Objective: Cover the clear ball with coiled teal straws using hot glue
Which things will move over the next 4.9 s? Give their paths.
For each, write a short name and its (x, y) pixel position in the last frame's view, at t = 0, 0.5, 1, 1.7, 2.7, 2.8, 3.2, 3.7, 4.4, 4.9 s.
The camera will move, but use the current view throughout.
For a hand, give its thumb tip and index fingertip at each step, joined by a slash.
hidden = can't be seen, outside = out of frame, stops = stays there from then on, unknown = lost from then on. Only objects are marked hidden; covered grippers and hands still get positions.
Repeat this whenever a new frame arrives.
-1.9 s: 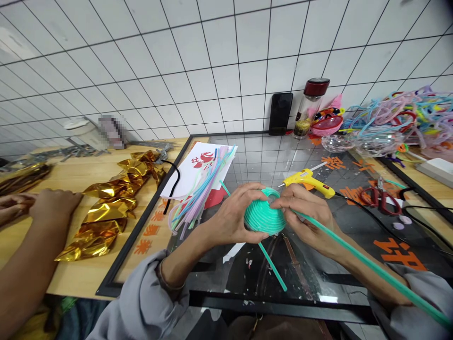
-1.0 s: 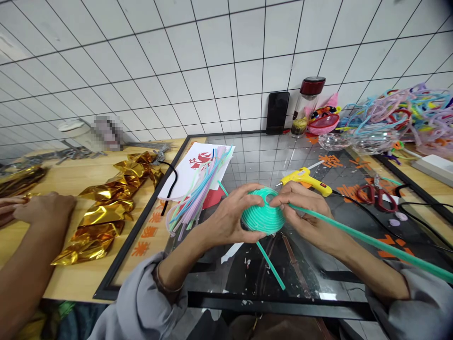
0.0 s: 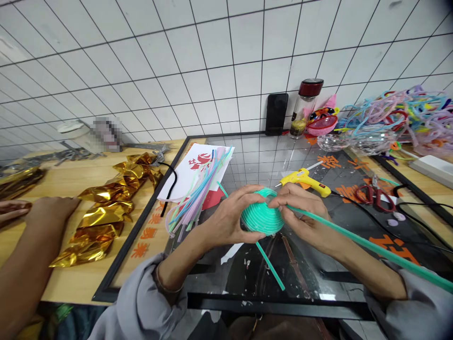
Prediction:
long teal straw: (368, 246) (367, 234) (340, 270) (347, 273) (358, 276) (353, 279) (363, 267) (364, 259) (365, 200) (365, 194)
left hand: (265, 237)/(268, 203) (265, 237)/(269, 204) (263, 235)/(269, 205) (263, 235)/(268, 204) (266, 235)/(268, 206) (265, 233)/(268, 205) (262, 233)/(264, 190) (263, 234)/(263, 185) (264, 234)/(265, 202) (265, 234)/(268, 203)
right hand: (281, 205)/(270, 210) (277, 208)/(268, 205) (289, 202)/(266, 196) (292, 201)/(271, 187) (283, 202)/(263, 190) (282, 202)/(264, 189) (279, 207)/(271, 187) (274, 217)/(270, 198) (278, 201)/(274, 204) (277, 201)/(274, 205)

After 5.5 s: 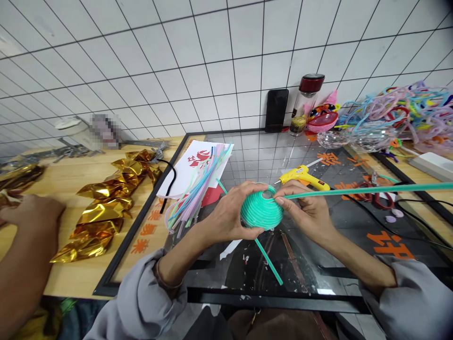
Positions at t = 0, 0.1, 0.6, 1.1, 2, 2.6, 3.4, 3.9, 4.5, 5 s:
long teal straw: (367, 191) (367, 190) (367, 191) (365, 219) (374, 228) (373, 267) (326, 93) (274, 99) (276, 99) (271, 108)
yellow hot glue gun: (302, 175) (302, 175) (302, 175) (302, 175) (299, 175) (300, 176) (311, 163) (305, 171) stops
left hand: (264, 231)/(268, 190) (263, 230)/(269, 193) (264, 230)/(268, 190) (265, 229)/(267, 192) (260, 227)/(253, 207) (261, 227)/(263, 212) (260, 227)/(274, 190) (260, 226)/(266, 181) stops
right hand: (276, 198)/(271, 201) (276, 198)/(273, 202) (277, 198)/(273, 200) (275, 201)/(271, 201) (305, 175)/(306, 171) (301, 183)/(306, 180) (304, 174)/(320, 172) (299, 183)/(314, 178) (301, 183)/(313, 182) (300, 185)/(311, 183)

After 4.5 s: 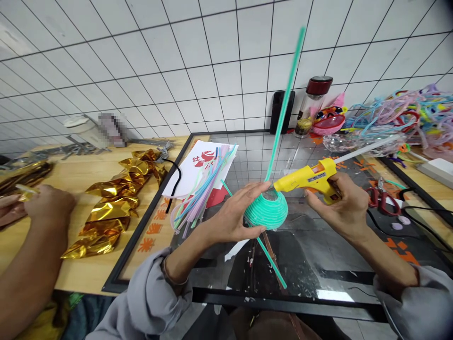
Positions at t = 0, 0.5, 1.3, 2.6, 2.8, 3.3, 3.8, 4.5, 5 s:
long teal straw: (285, 104) (279, 112) (281, 113) (286, 107) (287, 110) (288, 107) (287, 112) (289, 111) (290, 109)
right hand: (307, 188)/(319, 187) (306, 189)/(318, 188) (309, 189)/(321, 191) (311, 189)/(324, 193) (308, 189)/(323, 193) (311, 189)/(325, 194) (313, 187)/(327, 196) (313, 188)/(332, 201) (313, 188)/(331, 201)

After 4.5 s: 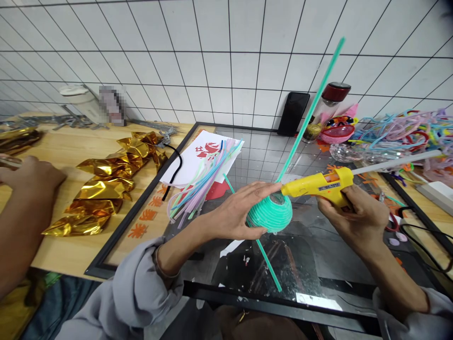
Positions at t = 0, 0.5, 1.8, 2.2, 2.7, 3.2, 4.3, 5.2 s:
long teal straw: (311, 110) (313, 109) (314, 112) (314, 112) (314, 112) (313, 114) (376, 223) (408, 248)
yellow hot glue gun: (324, 184) (325, 184) (324, 186) (326, 187) (323, 187) (325, 187) hidden (313, 183)
left hand: (268, 233)/(284, 186) (267, 233)/(285, 186) (269, 235)/(286, 187) (268, 234)/(285, 187) (268, 235)/(285, 186) (266, 234)/(284, 187) (265, 232)/(281, 189) (276, 242)/(282, 183)

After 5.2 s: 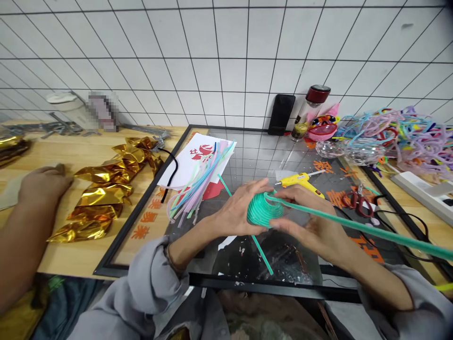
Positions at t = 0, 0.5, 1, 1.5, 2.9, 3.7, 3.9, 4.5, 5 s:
long teal straw: (361, 227) (349, 203) (342, 218) (346, 222) (353, 224) (353, 225) (352, 225) (349, 235) (348, 240)
left hand: (267, 233)/(270, 180) (266, 232)/(272, 186) (265, 233)/(273, 191) (265, 233)/(271, 195) (265, 233)/(269, 199) (267, 233)/(273, 196) (266, 232)/(272, 197) (266, 232)/(270, 195) (266, 234)/(268, 198)
right hand: (271, 224)/(272, 201) (274, 199)/(270, 202) (275, 200)/(269, 206) stops

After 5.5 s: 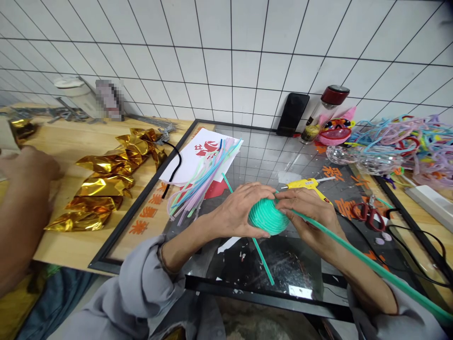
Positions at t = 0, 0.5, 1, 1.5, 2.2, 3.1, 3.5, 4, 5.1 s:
long teal straw: (368, 262) (367, 260) (369, 262) (371, 263) (372, 263) (376, 267) (377, 267) (379, 275) (372, 270)

